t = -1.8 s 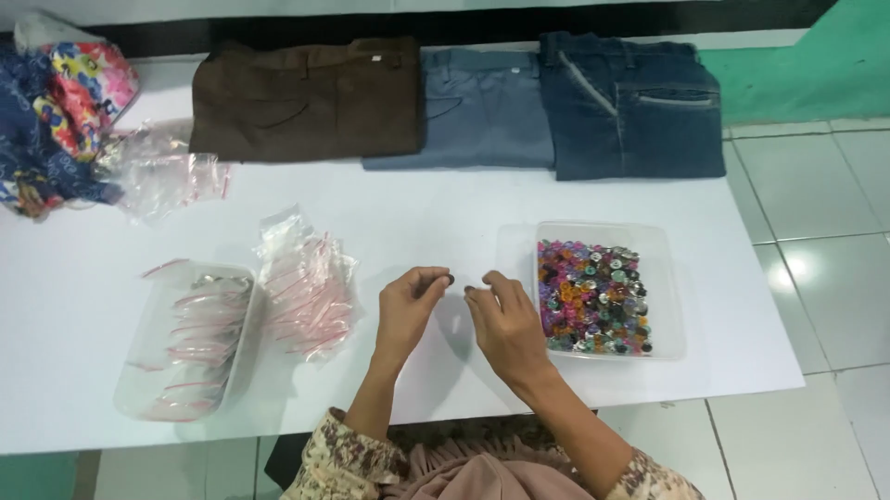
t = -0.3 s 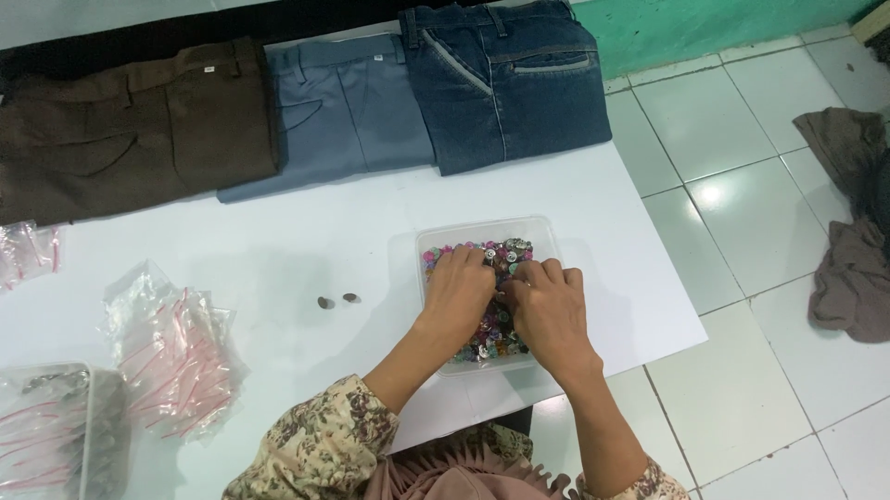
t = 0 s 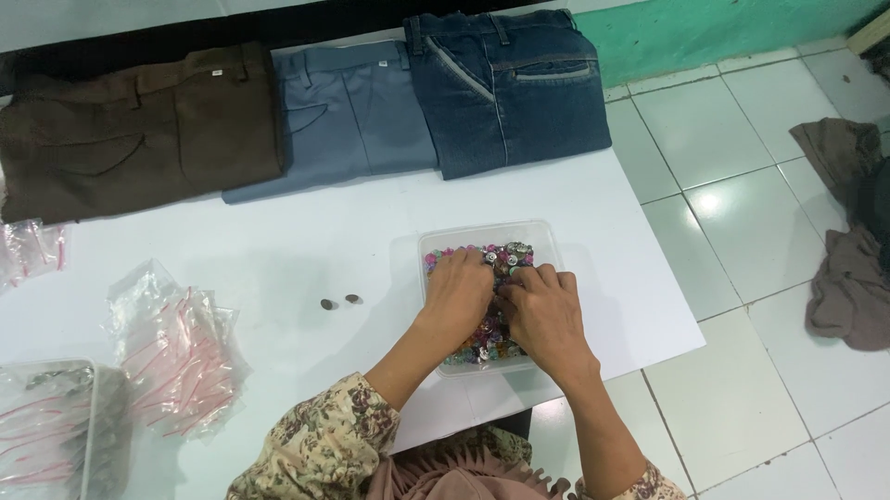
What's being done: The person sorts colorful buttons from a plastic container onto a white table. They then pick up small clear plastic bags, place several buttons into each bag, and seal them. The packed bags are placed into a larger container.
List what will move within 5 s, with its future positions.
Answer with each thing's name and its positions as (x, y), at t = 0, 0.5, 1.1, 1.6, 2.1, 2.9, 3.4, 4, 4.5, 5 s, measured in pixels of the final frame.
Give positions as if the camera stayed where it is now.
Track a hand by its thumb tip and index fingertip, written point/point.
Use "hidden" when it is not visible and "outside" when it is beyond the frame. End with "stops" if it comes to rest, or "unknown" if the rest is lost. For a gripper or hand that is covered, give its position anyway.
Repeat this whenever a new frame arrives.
dark round button: hidden (449, 289) (365, 324) (357, 326) (353, 317) (347, 302) stops
dark round button: hidden hidden (376, 322) (371, 323) (370, 316) (369, 305) stops
dark round button: hidden hidden hidden hidden hidden hidden hidden (394, 325) (365, 330) (353, 330)
dark round button: hidden hidden hidden hidden hidden hidden hidden (493, 288) (391, 325) (373, 322)
left hand: (483, 289)/(475, 282) (438, 305)/(444, 293) (345, 334)/(349, 327) (337, 331)/(339, 326) (358, 323)/(357, 311) (495, 295)/(494, 290) (498, 294)/(496, 289) (376, 339)/(376, 336) (344, 341)/(341, 341) (332, 341)/(328, 333)
right hand: (506, 300)/(505, 296) (510, 290)/(513, 283) (369, 329)/(367, 324) (368, 331)/(367, 317) (407, 424)/(395, 419) (532, 292)/(518, 286) (533, 290)/(523, 287) (477, 308)/(473, 304) (376, 330)/(372, 330) (365, 339)/(361, 331)

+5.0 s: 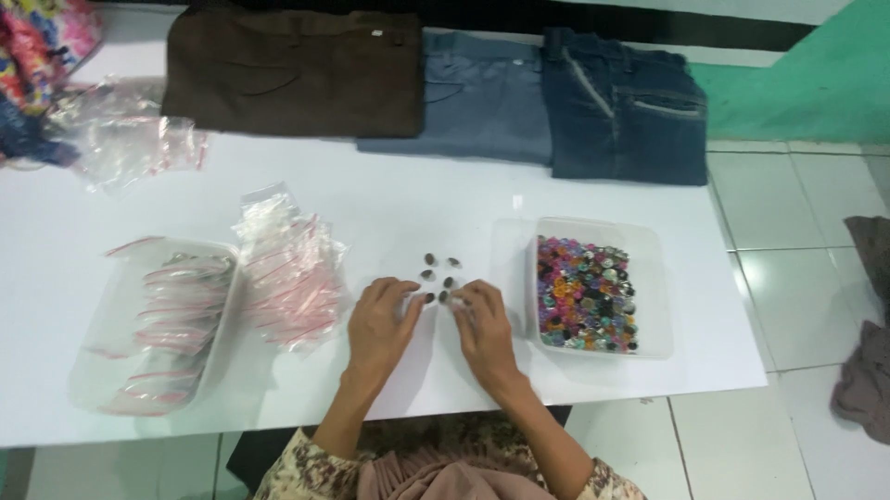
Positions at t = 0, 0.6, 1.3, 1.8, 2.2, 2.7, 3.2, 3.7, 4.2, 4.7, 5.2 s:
dark round button: hidden hidden hidden hidden hidden (473, 323) (428, 316) (423, 312) (428, 299) stops
dark round button: hidden hidden hidden hidden hidden (503, 326) (437, 316) (443, 296) stops
left hand: (420, 298)/(417, 290) (593, 293)/(595, 288) (598, 268)/(595, 266) (596, 266)/(601, 260) (603, 262)/(608, 253) (466, 333)/(472, 320) (417, 321)/(419, 314) (415, 320)/(420, 311) (558, 315)/(565, 303) (593, 294)/(599, 289) (601, 289)/(602, 285)
right hand: (455, 303)/(454, 294) (635, 282)/(632, 274) (611, 261)/(608, 254) (607, 267)/(607, 259) (599, 250)/(605, 247) (513, 340)/(506, 324) (444, 319)/(434, 309) (453, 333)/(443, 323) (614, 341)/(610, 327) (637, 319)/(626, 300) (635, 303)/(638, 297)

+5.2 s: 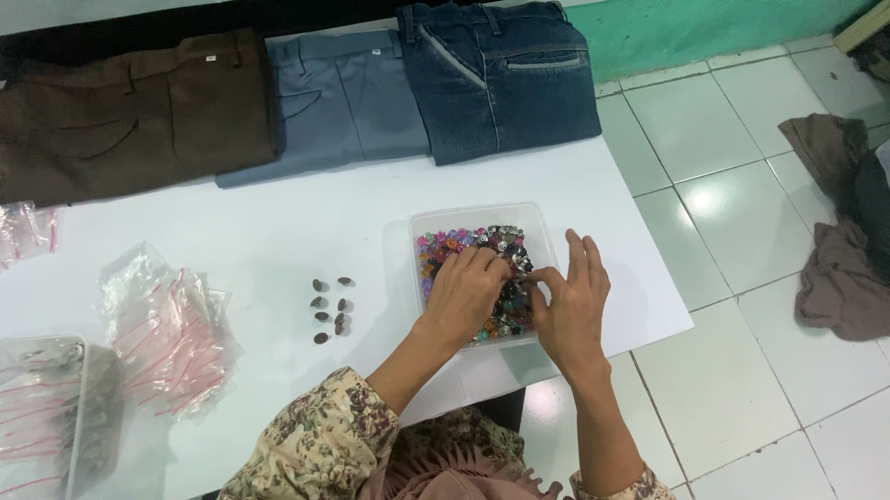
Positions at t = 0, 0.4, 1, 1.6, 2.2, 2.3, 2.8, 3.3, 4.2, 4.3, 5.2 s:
left hand: (498, 280)/(498, 276) (500, 284)/(502, 279) (510, 283)/(507, 278) (371, 262)/(366, 254) (320, 268)/(317, 267) (317, 268)/(317, 268) (315, 262)/(316, 262) (308, 257)/(309, 255) (299, 259)/(303, 257) (299, 262)/(306, 258) (197, 391)/(191, 383)
right hand: (531, 287)/(532, 281) (535, 279)/(537, 275) (535, 280)/(536, 275) (422, 278)/(423, 269) (345, 269)/(348, 270) (347, 268)/(346, 265) (343, 266)/(337, 260) (337, 263)/(334, 257) (330, 269)/(327, 260) (331, 271)/(328, 263) (187, 348)/(169, 330)

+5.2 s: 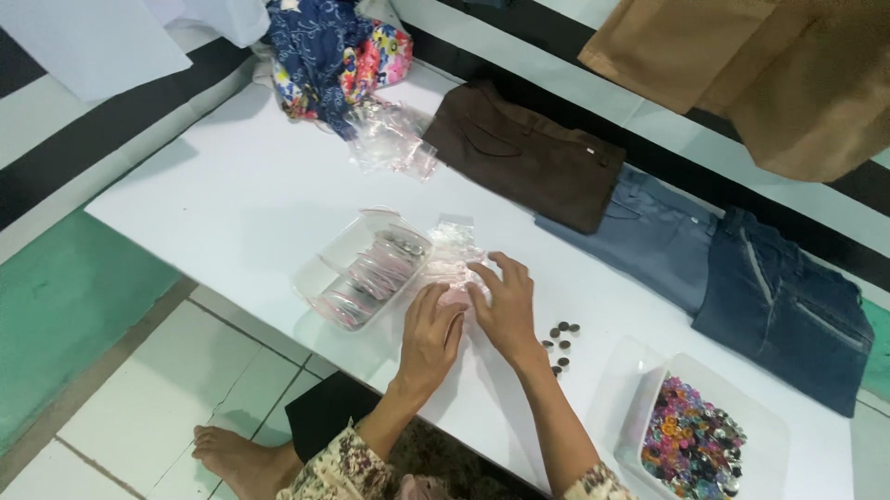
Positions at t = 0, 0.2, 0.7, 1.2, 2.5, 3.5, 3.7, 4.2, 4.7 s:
small clear zip bag with red seal: hidden hidden (473, 295) (550, 306) (543, 295) (538, 289) (537, 288) (536, 296) (531, 288)
left hand: (460, 315)/(462, 308) (452, 322)/(455, 313) (459, 325)/(458, 311) (542, 305)/(541, 299) (551, 321)/(561, 278) (551, 312)/(551, 273) (550, 313)/(551, 274) (548, 319)/(552, 279) (545, 312)/(546, 271)
right hand: (469, 285)/(470, 266) (449, 284)/(456, 267) (494, 291)/(490, 289) (573, 308)/(573, 297) (550, 309)/(550, 310) (551, 316)/(548, 311) (552, 317)/(548, 313) (565, 303)/(565, 290) (574, 297)/(574, 288)

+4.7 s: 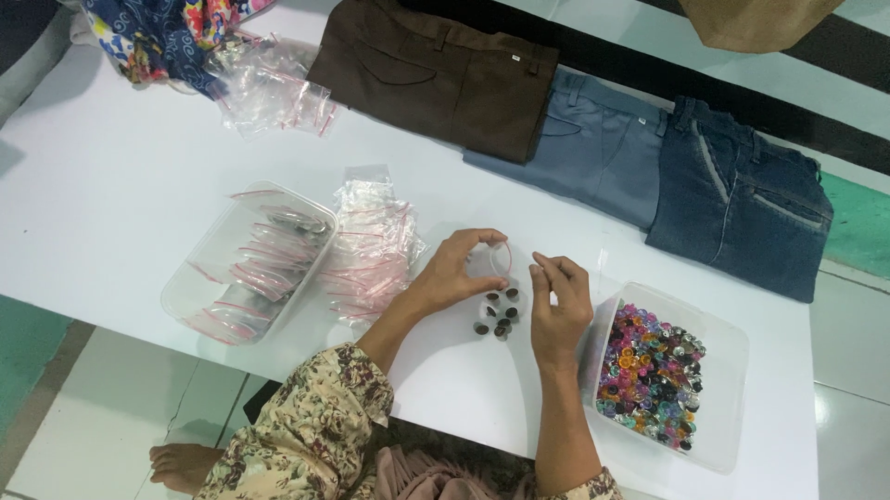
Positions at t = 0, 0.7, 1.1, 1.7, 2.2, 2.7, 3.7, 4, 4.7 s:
dark round button: (512, 293) (505, 292) (522, 268) (503, 271) hidden hidden hidden hidden hidden
small clear zip bag with red seal: (489, 261) (489, 260) (490, 262) (492, 264) (480, 246) (487, 250) (485, 244) (481, 243) (497, 261)
left hand: (509, 286)/(504, 237) (509, 286)/(502, 236) (509, 287)/(504, 238) (509, 290)/(506, 242) (499, 271)/(489, 224) (507, 278)/(498, 229) (503, 269)/(495, 220) (499, 266)/(489, 217) (512, 286)/(510, 239)
right hand: (539, 263)/(538, 253) (502, 288)/(499, 286) (525, 269)/(526, 260) (519, 271)/(518, 256) (505, 298)/(510, 286) (504, 297)/(497, 293) (531, 275)/(526, 264) (490, 316)/(484, 306) (526, 272)/(526, 262)

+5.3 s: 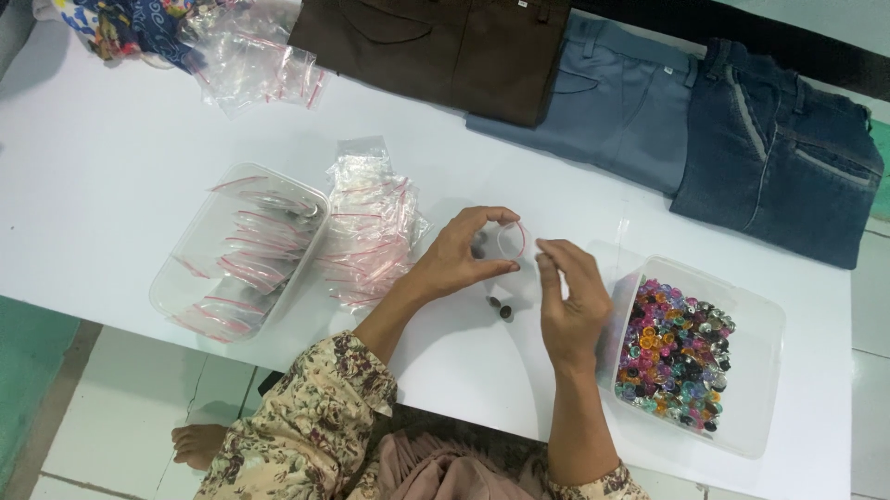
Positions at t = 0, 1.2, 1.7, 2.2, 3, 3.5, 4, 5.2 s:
small clear zip bag with red seal: (499, 242) (500, 250) (498, 246) (497, 253) (527, 238) (530, 226) (519, 220) (521, 229)
left hand: (518, 270)/(516, 217) (522, 281)/(519, 225) (514, 259)/(514, 219) (504, 223)/(526, 224) (519, 249)/(516, 243) (522, 245)/(513, 241) (516, 232)/(512, 233) (515, 245)/(513, 238)
right hand: (545, 254)/(540, 243) (527, 266)/(528, 248) (562, 246)/(559, 230) (488, 266)/(493, 261) (521, 245)/(520, 245) (530, 231)/(524, 241) (525, 230)/(522, 239) (526, 236)/(521, 233)

